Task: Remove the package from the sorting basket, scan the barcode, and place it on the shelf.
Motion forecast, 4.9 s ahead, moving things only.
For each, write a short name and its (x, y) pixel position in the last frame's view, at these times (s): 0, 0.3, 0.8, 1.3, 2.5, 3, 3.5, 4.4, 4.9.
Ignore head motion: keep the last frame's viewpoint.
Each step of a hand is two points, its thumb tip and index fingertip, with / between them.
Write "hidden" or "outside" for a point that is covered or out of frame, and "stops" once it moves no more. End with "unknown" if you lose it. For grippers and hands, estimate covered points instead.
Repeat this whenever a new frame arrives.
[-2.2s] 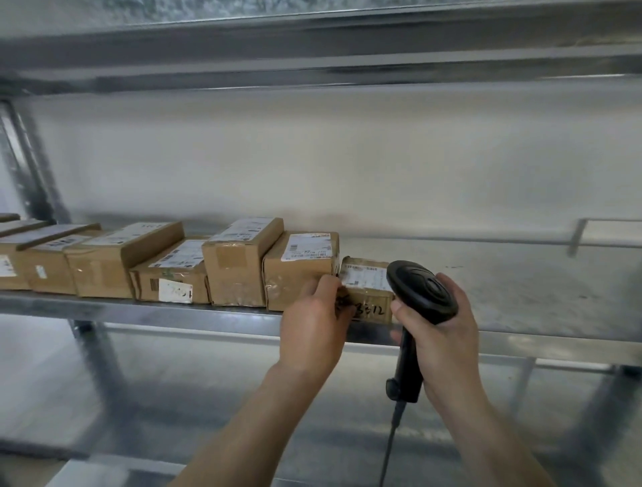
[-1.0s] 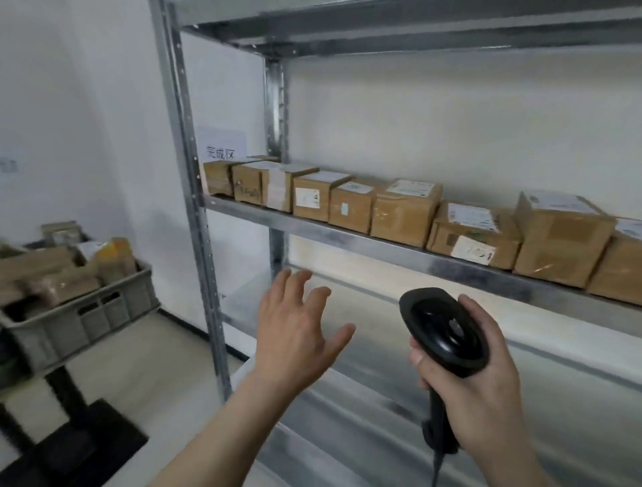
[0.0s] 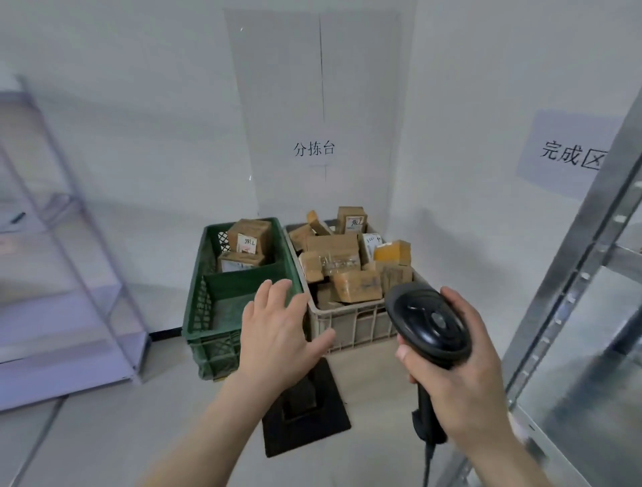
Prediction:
black handheld barcode scanner: (428, 337) (368, 267) (299, 225) (280, 209) (281, 210) (303, 217) (316, 222) (279, 231) (268, 240)
flat DOLL cardboard box: (240, 263) (240, 263) (240, 263) (245, 254) (253, 238) (285, 226) (291, 223) (270, 214) (265, 220)
left hand: (332, 329)/(305, 298) (294, 279)/(271, 262) (252, 242)/(241, 233) (239, 253)/(238, 241) (244, 233)/(246, 220) (268, 230)/(266, 218) (270, 224)/(272, 209) (252, 202)/(270, 189) (249, 208)/(265, 191)
right hand: (393, 351)/(436, 294) (345, 284)/(369, 235) (284, 238)/(302, 207) (266, 216)/(286, 197) (267, 215)/(287, 199) (290, 230)/(304, 203) (302, 238)/(317, 209) (268, 252)/(276, 218) (253, 260)/(271, 222)

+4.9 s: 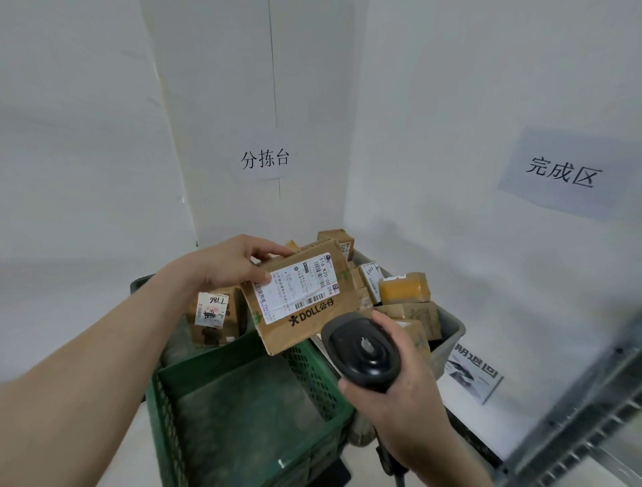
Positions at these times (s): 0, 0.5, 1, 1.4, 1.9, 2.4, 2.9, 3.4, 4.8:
black handheld barcode scanner: (362, 354) (431, 362) (586, 430) outside outside hidden hidden hidden hidden
flat DOLL cardboard box: (300, 295) (357, 295) (459, 323) (533, 356) outside outside hidden hidden hidden
left hand: (269, 279)/(298, 251) (333, 326)/(319, 271) (431, 363)/(403, 296) (489, 396)/(456, 320) outside/(627, 357) outside unknown
right hand: (337, 394)/(362, 323) (391, 389)/(427, 311) (545, 470)/(576, 369) outside outside unknown

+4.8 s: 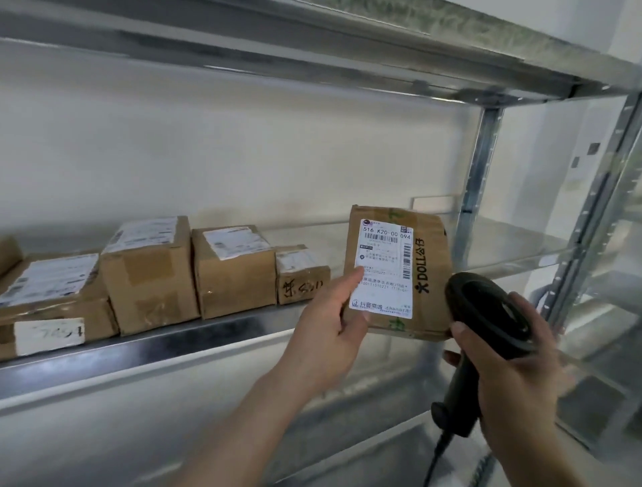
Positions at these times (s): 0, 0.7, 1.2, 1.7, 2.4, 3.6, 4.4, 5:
black handheld barcode scanner: (485, 329) (460, 273) (443, 264) (425, 259) (450, 263) hidden hidden hidden
flat DOLL cardboard box: (398, 272) (389, 243) (383, 259) (370, 256) (367, 256) hidden hidden hidden
left hand: (361, 310)/(360, 265) (382, 271)/(376, 234) (358, 297)/(365, 277) (345, 285)/(349, 265) (339, 296)/(336, 260) unknown
right hand: (457, 329)/(501, 294) (440, 271)/(464, 244) (426, 265)/(447, 236) (411, 263)/(422, 235) (432, 271)/(448, 235) unknown

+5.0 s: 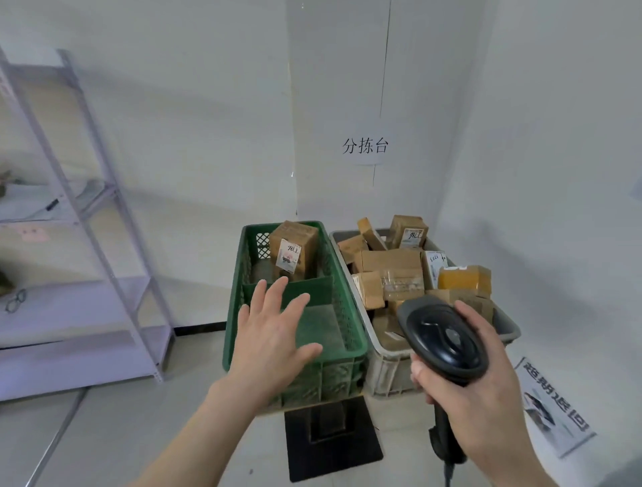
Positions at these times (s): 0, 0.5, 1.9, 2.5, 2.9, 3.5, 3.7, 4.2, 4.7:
black handheld barcode scanner: (442, 348) (373, 255) (351, 232) (375, 254) (387, 265) (395, 266) (396, 267) (389, 261) (394, 266)
large cardboard box labeled 7786: (294, 248) (294, 248) (298, 230) (312, 261) (303, 301) (303, 303) (296, 307) (289, 301) (284, 301)
left hand: (321, 341)/(305, 288) (304, 259)/(297, 232) (305, 230)/(295, 208) (302, 269)/(315, 230) (291, 299)/(307, 284) (305, 304)/(298, 263) (282, 306)/(310, 269) (308, 301)/(299, 274) (277, 300)/(308, 282)
right hand: (404, 377)/(447, 307) (347, 271)/(377, 239) (333, 248)/(354, 216) (357, 267)/(379, 236) (369, 278)/(390, 245) (375, 277)/(399, 249) (375, 278)/(399, 249) (372, 272)/(394, 246) (377, 274)/(398, 251)

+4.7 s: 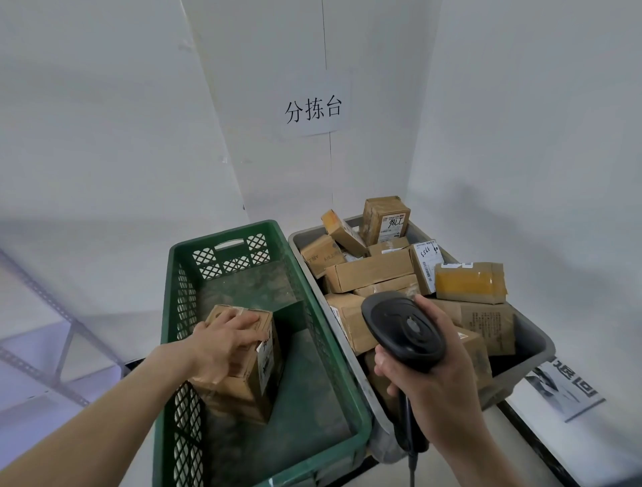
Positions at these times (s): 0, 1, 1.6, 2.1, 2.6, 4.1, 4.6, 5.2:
black handheld barcode scanner: (403, 337) (402, 361) (382, 400) (339, 477) outside hidden hidden hidden
large cardboard box labeled 7786: (240, 362) (221, 356) (281, 302) (271, 335) (276, 355) outside hidden hidden
left hand: (227, 375)/(268, 331) (225, 366)/(193, 317) (248, 350)/(216, 293) (240, 392)/(218, 304) (215, 358)/(263, 268) outside unknown
right hand: (379, 365)/(403, 302) (374, 393)/(398, 323) (337, 437)/(380, 358) outside/(357, 413) outside/(312, 458) unknown

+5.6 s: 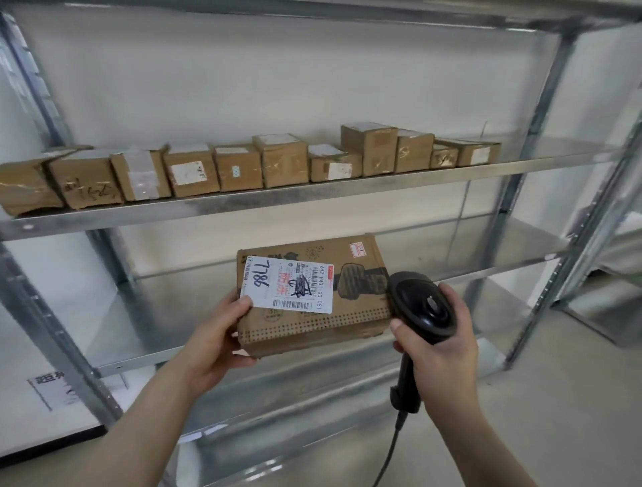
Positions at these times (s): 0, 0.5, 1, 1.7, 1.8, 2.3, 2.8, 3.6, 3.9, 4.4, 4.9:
black handheld barcode scanner: (419, 318) (490, 291) (537, 267) (624, 197) (635, 184) outside (620, 105) (561, 123) (554, 124) (546, 128) (545, 129)
large cardboard box labeled 7786: (314, 294) (384, 266) (432, 244) (531, 186) (540, 178) (580, 142) (565, 126) (549, 134) (531, 133) (519, 130) (522, 129)
left hand: (252, 304)/(263, 291) (335, 272)/(338, 260) (387, 250)/(390, 241) (507, 188)/(482, 183) (524, 183)/(485, 174) (568, 152)/(523, 138) (555, 149)/(526, 125) (547, 146)/(537, 145) (530, 143)/(516, 146) (510, 149)/(506, 114) (516, 144)/(508, 112)
right hand: (389, 323)/(432, 284) (461, 294)/(500, 260) (508, 267)/(554, 238) (595, 202)/(641, 176) (607, 185)/outside (632, 141)/outside (605, 104)/(630, 86) (554, 124)/(558, 108) (548, 125)/(552, 111) (541, 125)/(543, 114) (539, 128)/(543, 116)

